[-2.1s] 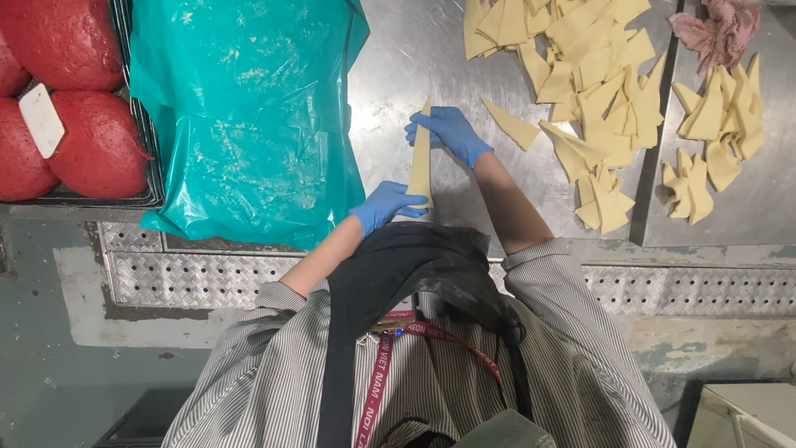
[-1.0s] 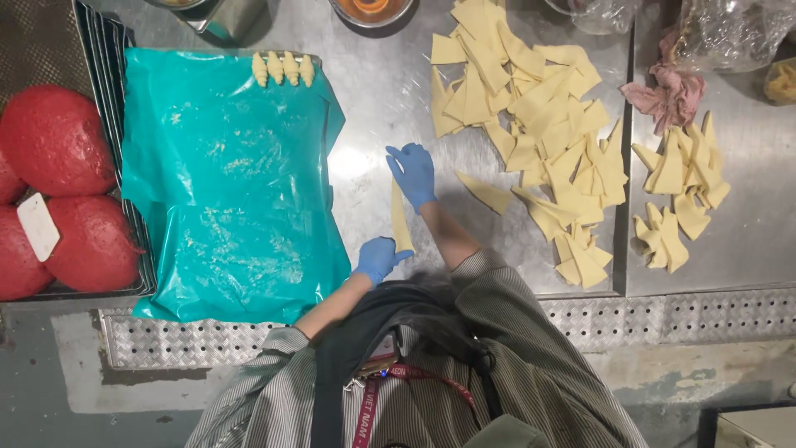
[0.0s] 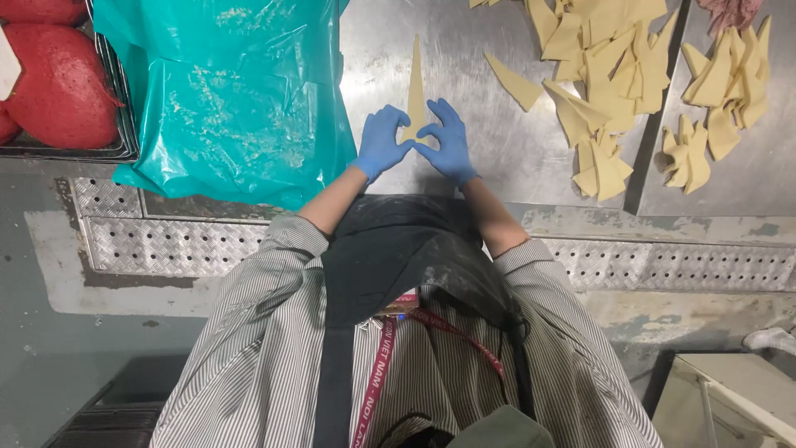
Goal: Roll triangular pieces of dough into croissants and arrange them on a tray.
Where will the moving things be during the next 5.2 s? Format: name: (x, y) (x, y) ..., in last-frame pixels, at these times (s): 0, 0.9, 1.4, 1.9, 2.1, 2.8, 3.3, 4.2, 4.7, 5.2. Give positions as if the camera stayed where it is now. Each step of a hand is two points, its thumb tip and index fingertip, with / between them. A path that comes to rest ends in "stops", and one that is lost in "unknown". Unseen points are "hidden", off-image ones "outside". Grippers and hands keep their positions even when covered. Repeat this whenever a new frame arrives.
dough triangle rolled into a croissant: (417, 102) (411, 107) (411, 104) (411, 101) (410, 100) (410, 108) (413, 109) (446, 119) (470, 115) (472, 113)
left hand: (415, 143)/(412, 137) (409, 145)/(398, 141) (403, 143)/(401, 141) (406, 139)/(402, 136) (409, 142)/(403, 140) (404, 149)/(412, 141) (411, 135)/(414, 112) (441, 117)/(443, 100) (462, 128)/(465, 102) (467, 123)/(471, 92)
right hand: (414, 146)/(419, 138) (412, 148)/(417, 138) (408, 146)/(416, 140) (409, 141)/(416, 139) (411, 136)/(418, 135) (412, 135)/(420, 131) (437, 120)/(436, 116) (462, 124)/(460, 115) (479, 131)/(485, 115) (483, 126)/(490, 111)

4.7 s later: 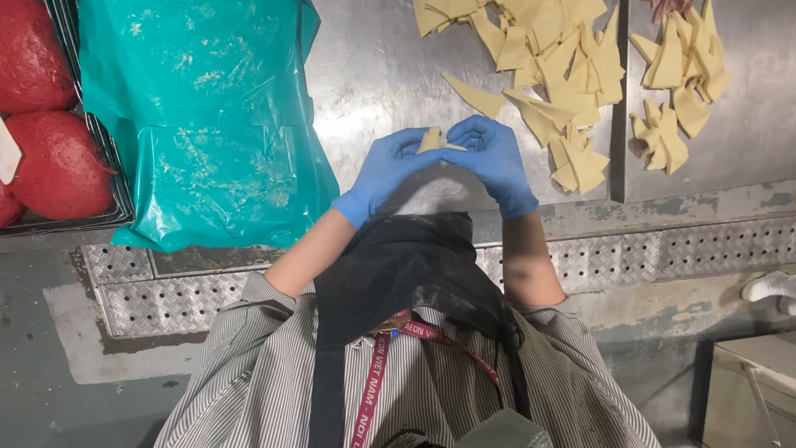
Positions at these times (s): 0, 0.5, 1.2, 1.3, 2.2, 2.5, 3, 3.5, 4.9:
dough triangle rolled into a croissant: (434, 141) (433, 139) (418, 126) (409, 124) (231, 19) outside outside stops
dough triangle rolled into a croissant: (478, 97) (478, 97) (478, 97) (478, 97) (478, 97) (478, 97) (478, 97) (478, 97) (407, 74)
left hand: (430, 154)/(431, 130) (433, 148)/(435, 121) (431, 141)/(432, 117) (427, 140)/(427, 113) (263, 48)/(266, 39) outside (298, 85)/(275, 63) (323, 88)/(316, 56) (384, 66)/(395, 76)
right hand: (446, 154)/(450, 139) (449, 148)/(454, 135) (445, 140)/(446, 131) (443, 139)/(442, 130) (423, 137)/(415, 138) (430, 147)/(420, 149) (439, 134)/(424, 134) (483, 119)/(468, 119) (394, 74)/(397, 65)

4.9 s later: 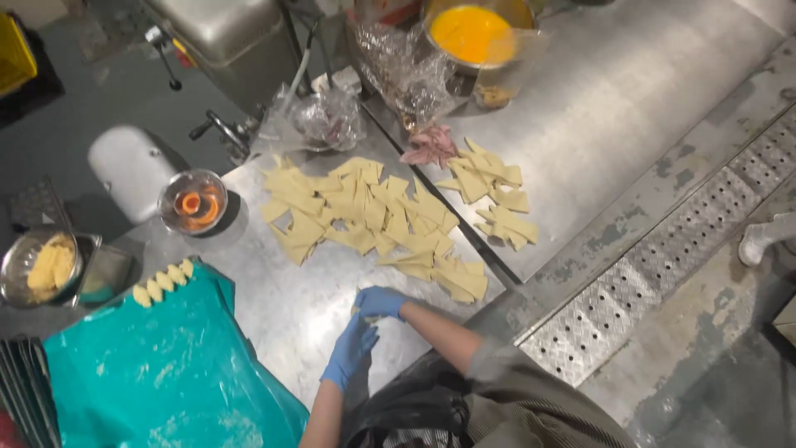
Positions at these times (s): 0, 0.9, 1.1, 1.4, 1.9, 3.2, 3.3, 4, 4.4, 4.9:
dough triangle rolled into a croissant: (368, 314) (337, 315) (339, 321) (347, 328) (360, 338) (355, 335) (355, 335) (354, 326) (357, 325) (353, 331)
left hand: (354, 315)/(367, 316) (342, 322)/(350, 320) (349, 323)/(356, 322) (362, 340)/(373, 341) (387, 362)/(398, 365) (388, 372)/(373, 381) (384, 371)/(372, 370) (378, 350)/(374, 352) (377, 353)/(376, 353) (371, 358)/(369, 355)
right hand: (363, 316)/(362, 309) (334, 308)/(327, 310) (332, 315)/(328, 317) (332, 311)/(334, 314) (329, 301)/(329, 307) (365, 313)/(360, 307) (374, 328)/(368, 325) (382, 353)/(381, 349) stops

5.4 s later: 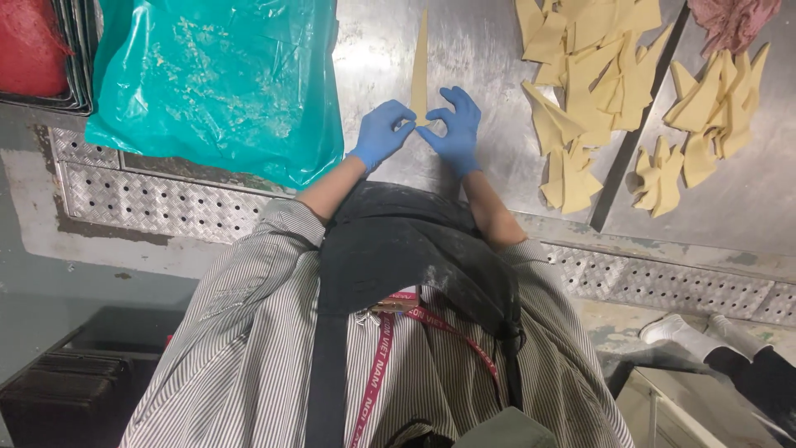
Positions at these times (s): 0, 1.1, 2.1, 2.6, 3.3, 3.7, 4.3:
dough triangle rolled into a croissant: (419, 80) (419, 87) (431, 86) (464, 108) (481, 115) (489, 113) (478, 102)
left hand: (414, 122)/(414, 115) (412, 134)/(418, 125) (429, 88)/(428, 70) (447, 103)/(456, 80) (465, 116)/(471, 80) (469, 121)/(472, 81) (466, 114)/(469, 73)
right hand: (420, 126)/(430, 121) (423, 114)/(429, 112) (452, 94)/(458, 68) (477, 111)/(478, 104) (486, 117)/(495, 101) (488, 118)/(501, 102) (481, 114)/(488, 95)

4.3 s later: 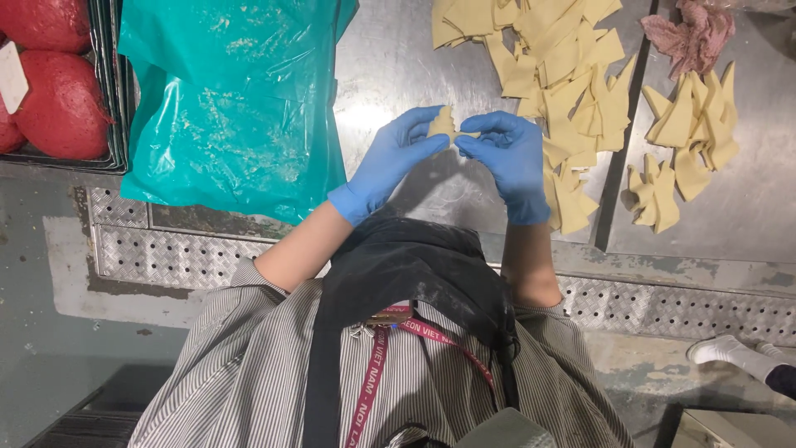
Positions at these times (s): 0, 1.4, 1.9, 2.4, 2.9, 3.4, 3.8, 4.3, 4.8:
dough triangle rolled into a croissant: (443, 127) outside outside stops
flat dough triangle: hidden hidden hidden hidden (525, 201) (491, 164) (482, 127) (462, 126) (454, 140)
left hand: (444, 142)/(446, 109) outside outside (380, 122)/(378, 99) (394, 108)/(397, 90) (454, 160)/(458, 138) (467, 156)/(473, 125) (457, 143)/(461, 116) (428, 135)/(438, 120)
right hand: (461, 142)/(465, 126) (407, 80)/(409, 90) (452, 75)/(451, 73) (572, 124)/(572, 116) (539, 208)/(551, 209) (503, 168)/(510, 170) (474, 153)/(487, 129) (465, 150)/(476, 124) (484, 157)/(491, 143)

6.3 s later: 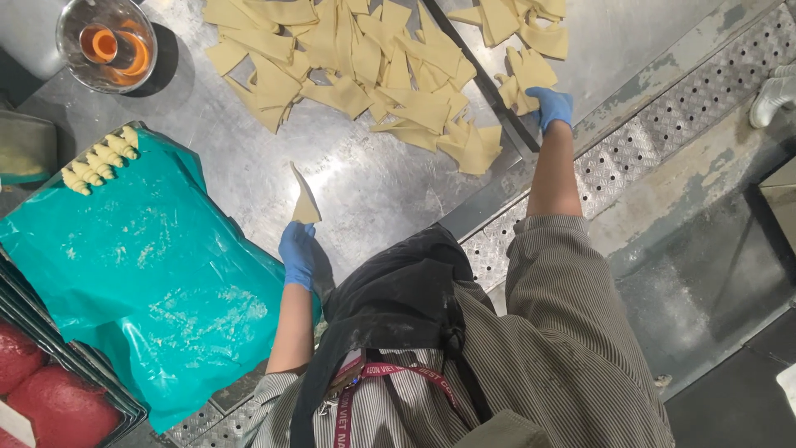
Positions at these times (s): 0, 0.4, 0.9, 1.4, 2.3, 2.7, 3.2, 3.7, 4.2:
flat dough triangle: (305, 202) (304, 200) (304, 202) (306, 193) (327, 210) (321, 208) (326, 205) (323, 199) (329, 202)
small bunch of dough pieces: (526, 78) (510, 43) (527, 77) (493, 59) hidden hidden hidden hidden hidden
left hand: (293, 223)/(299, 218) (301, 220)/(299, 216) (301, 221)/(298, 217) (303, 212)/(302, 211) (338, 223)/(344, 216) (336, 226)/(344, 220) (347, 226)/(356, 223) (349, 218)/(357, 217) (352, 221)/(343, 242)
right hand: (526, 87)/(532, 89) (490, 10)/outside (520, 78)/(543, 80) (479, 62)/(493, 64) (318, 214)/(315, 216) (297, 199)/(302, 198) (285, 178)/(284, 177) (267, 158)/(268, 160) (274, 156)/(261, 139)

